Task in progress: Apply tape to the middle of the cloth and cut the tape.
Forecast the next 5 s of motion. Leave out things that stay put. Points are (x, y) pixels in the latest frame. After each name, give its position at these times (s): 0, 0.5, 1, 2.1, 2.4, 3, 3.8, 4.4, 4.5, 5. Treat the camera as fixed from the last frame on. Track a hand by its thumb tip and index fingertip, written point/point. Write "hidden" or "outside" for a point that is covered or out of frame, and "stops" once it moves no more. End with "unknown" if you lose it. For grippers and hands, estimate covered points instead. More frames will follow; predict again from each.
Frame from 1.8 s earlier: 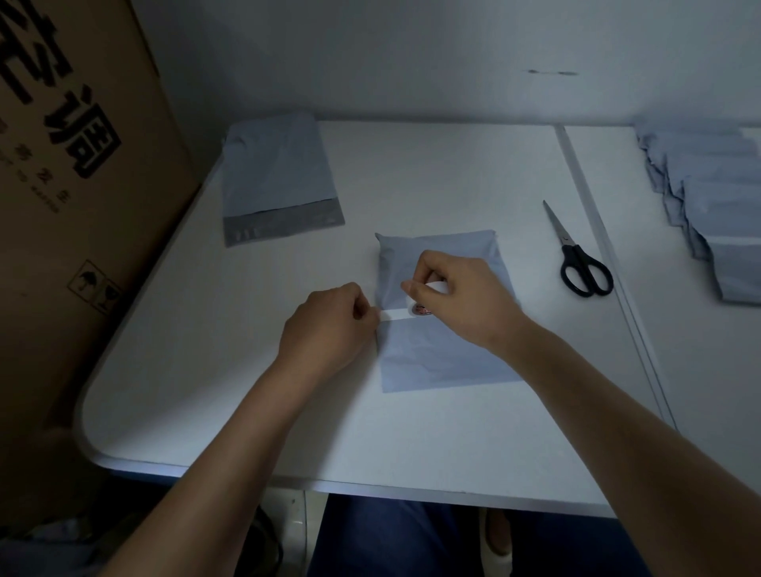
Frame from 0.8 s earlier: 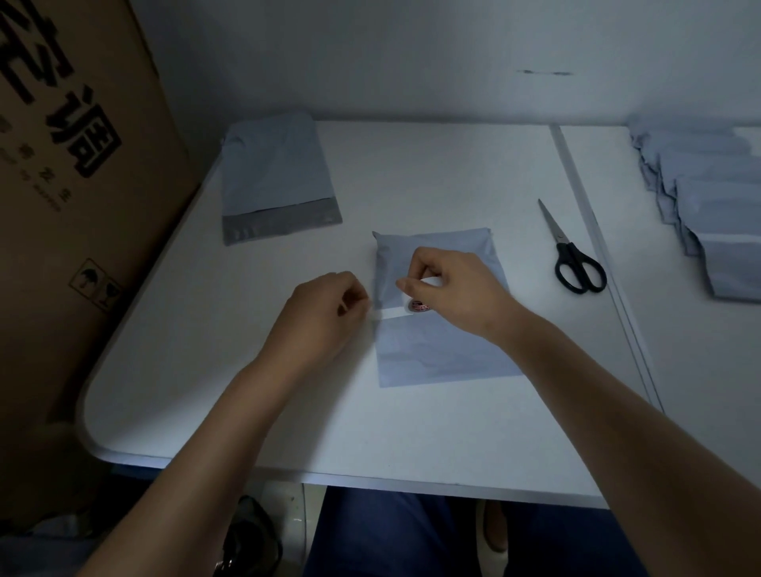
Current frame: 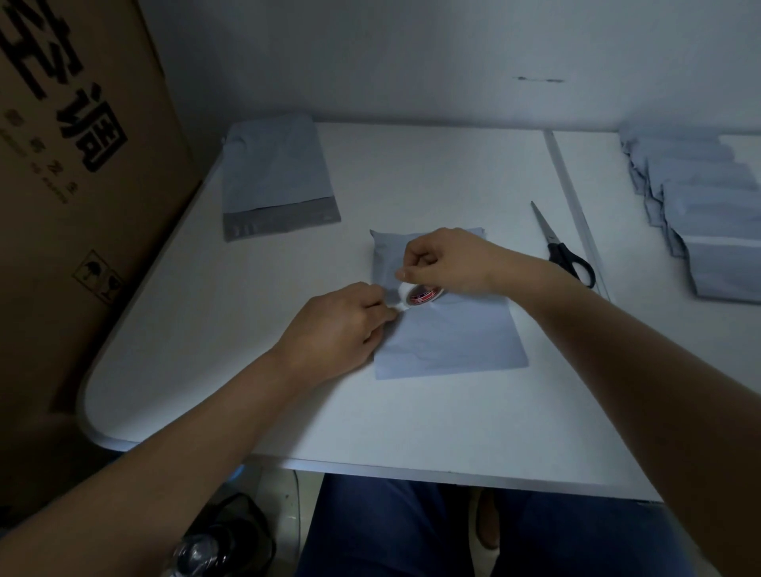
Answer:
small white tape roll: (422, 292) (429, 287) (441, 289) (451, 284) (449, 289) (450, 291) (452, 289) (469, 289) stops
left hand: (382, 322)/(390, 317) (383, 321)/(391, 319) (382, 321)/(390, 319) (380, 324)/(398, 308) (388, 329)/(406, 306) (406, 315)/(415, 304) (404, 315)/(415, 303) (403, 316)/(417, 304) (405, 316)/(417, 304) (404, 318)/(423, 303)
right hand: (397, 272)/(416, 280) (396, 266)/(418, 271) (409, 267)/(428, 273) (425, 277)/(442, 276) (431, 269)/(445, 286) (430, 273)/(437, 275) (421, 272)/(436, 275) (445, 281)/(461, 289) (447, 284)/(460, 292) (447, 288)/(458, 290)

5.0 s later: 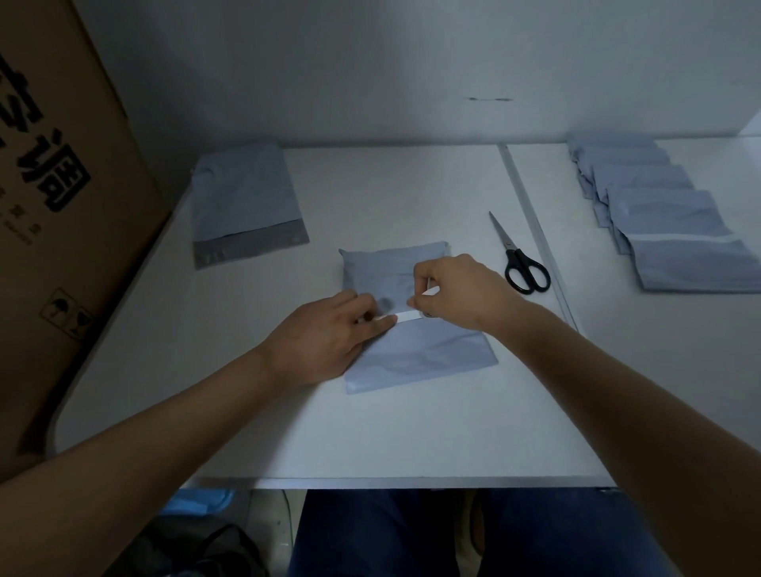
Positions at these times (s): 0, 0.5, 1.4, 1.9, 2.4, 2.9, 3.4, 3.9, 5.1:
small white tape roll: (432, 297) (432, 297) (446, 301) (452, 293) (453, 297) (458, 302) (457, 304) (452, 302) (475, 297)
left hand: (371, 332)/(390, 315) (394, 323)/(393, 318) (393, 327)/(399, 316) (391, 328)/(402, 315) (393, 326)/(400, 316) (390, 330)/(399, 317) (387, 333)/(410, 317) (421, 324)/(420, 323) (415, 329)/(419, 319)
right hand: (410, 299)/(420, 300) (403, 303)/(421, 302) (423, 282)/(442, 288) (427, 262)/(444, 278) (426, 282)/(442, 283) (437, 286)/(452, 290) (433, 289)/(450, 289) (431, 276)/(450, 295) (453, 285)/(473, 290)

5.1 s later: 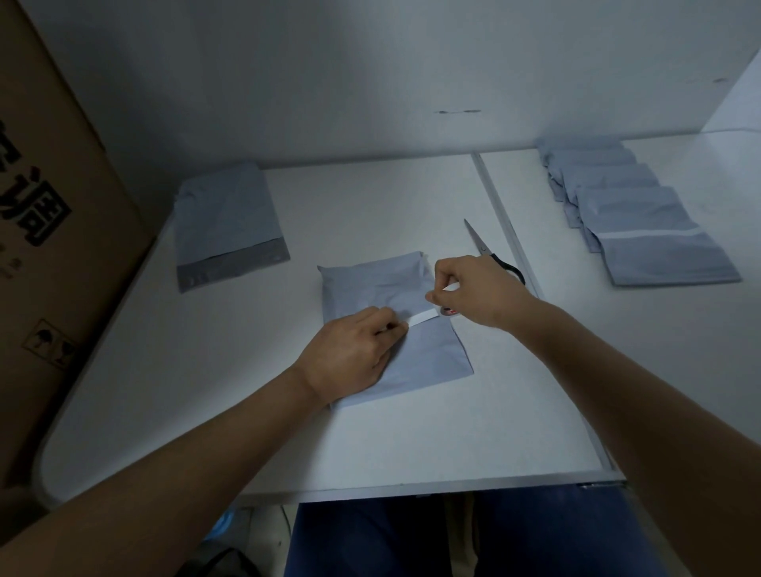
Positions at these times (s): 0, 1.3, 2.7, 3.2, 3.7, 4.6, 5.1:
small white tape roll: (449, 303) (464, 303) (473, 299) (477, 297) stops
black-handled scissors: (491, 257) (491, 257) (491, 257) (491, 257) (491, 257) (491, 262) (537, 226)
left hand: (394, 337)/(399, 328) (398, 342)/(415, 318) (413, 337)/(433, 315) (415, 337)/(433, 314) (428, 341)/(434, 314) stops
right hand: (427, 293)/(446, 296) (439, 291)/(455, 294) (451, 284)/(462, 294) (453, 284)/(472, 282) (452, 271)/(463, 278) (494, 275)/(505, 266) (527, 243)/(530, 230)

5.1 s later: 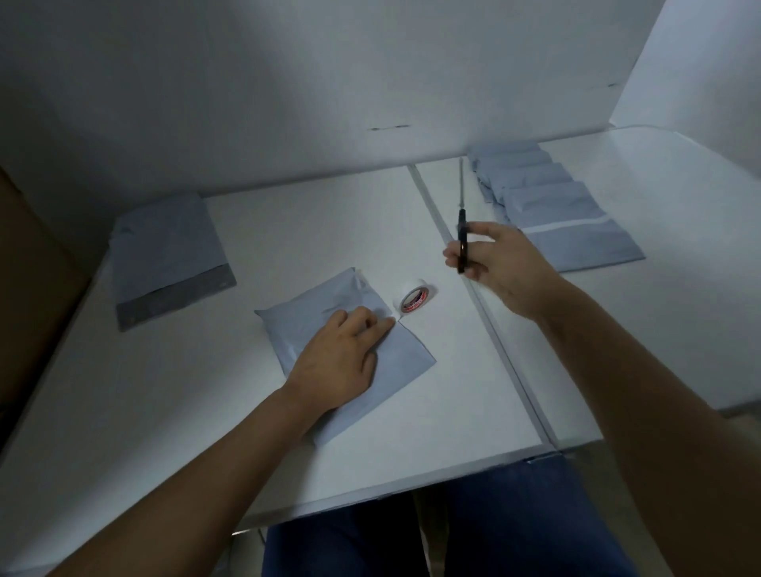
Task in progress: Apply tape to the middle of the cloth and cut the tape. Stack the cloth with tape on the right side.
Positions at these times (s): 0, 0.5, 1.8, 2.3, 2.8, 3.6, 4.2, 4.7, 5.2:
black-handled scissors: (463, 228) (465, 357) (443, 352) (451, 336) (457, 265) (437, 271) (438, 278) stops
left hand: (373, 348)/(386, 322) (369, 347)/(385, 323) (369, 347)/(384, 321) (370, 347)/(385, 321) (371, 348)/(386, 321) (372, 345)/(387, 319) (344, 381)/(342, 342) (340, 386)/(338, 342) (262, 431)/(267, 373)
right hand: (454, 245)/(455, 233) (451, 359)/(461, 377) (424, 361)/(441, 373) (439, 344)/(447, 356) (450, 275)/(466, 268) (440, 266)/(444, 258) (348, 369)/(352, 331) (347, 374)/(384, 312) (351, 371)/(384, 313)

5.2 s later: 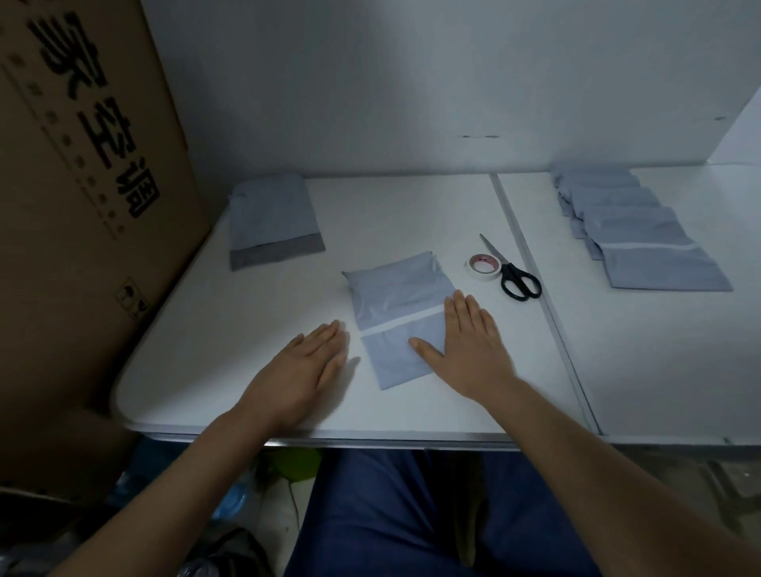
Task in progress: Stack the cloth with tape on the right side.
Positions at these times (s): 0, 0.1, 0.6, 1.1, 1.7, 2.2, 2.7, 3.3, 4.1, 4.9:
gray cloth-like mailer bag: (404, 316) (404, 316) (404, 316) (404, 316) (406, 316) (407, 311) (389, 306) (395, 312) (652, 262) (672, 263)
left hand: (343, 358)/(346, 321) (359, 345)/(363, 307) (394, 358)/(397, 323) (397, 358)/(404, 320) (355, 312)/(356, 326) (372, 324)/(374, 325) (353, 308)/(353, 310) (347, 299)/(350, 307) (560, 257)/(562, 262) (618, 272)/(613, 283)
right hand: (417, 336)/(453, 294) (417, 334)/(448, 291) (414, 338)/(418, 304) (421, 341)/(465, 295) (422, 342)/(465, 297) (433, 322)/(470, 286) (455, 307)/(444, 329) (441, 288)/(432, 297) (700, 221)/(711, 217) (715, 266)/(731, 277)

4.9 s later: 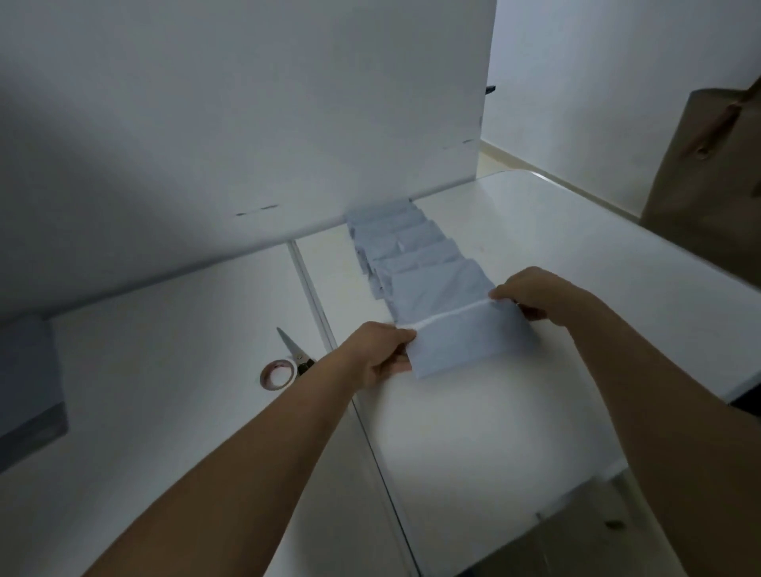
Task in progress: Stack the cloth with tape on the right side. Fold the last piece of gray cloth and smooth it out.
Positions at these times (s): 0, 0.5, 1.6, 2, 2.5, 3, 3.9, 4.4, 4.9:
gray cloth-like mailer bag: (24, 387) (24, 387) (24, 387) (6, 396) (97, 500) (174, 542) (195, 499) (191, 493) (182, 461)
left hand: (413, 335)/(416, 342) (439, 337)/(431, 296) (193, 394)/(206, 361) (33, 444)/(22, 424) (103, 574)/(137, 538) (105, 560)/(121, 502) outside/(133, 574) outside (76, 546)/(89, 526)
right hand: (492, 296)/(508, 303) (437, 316)/(447, 294) (289, 370)/(269, 346) (190, 431)/(166, 410) (193, 444)/(169, 430) (116, 543)/(144, 483) (263, 489)/(233, 507) (314, 492)/(258, 515) (255, 469)/(252, 446)

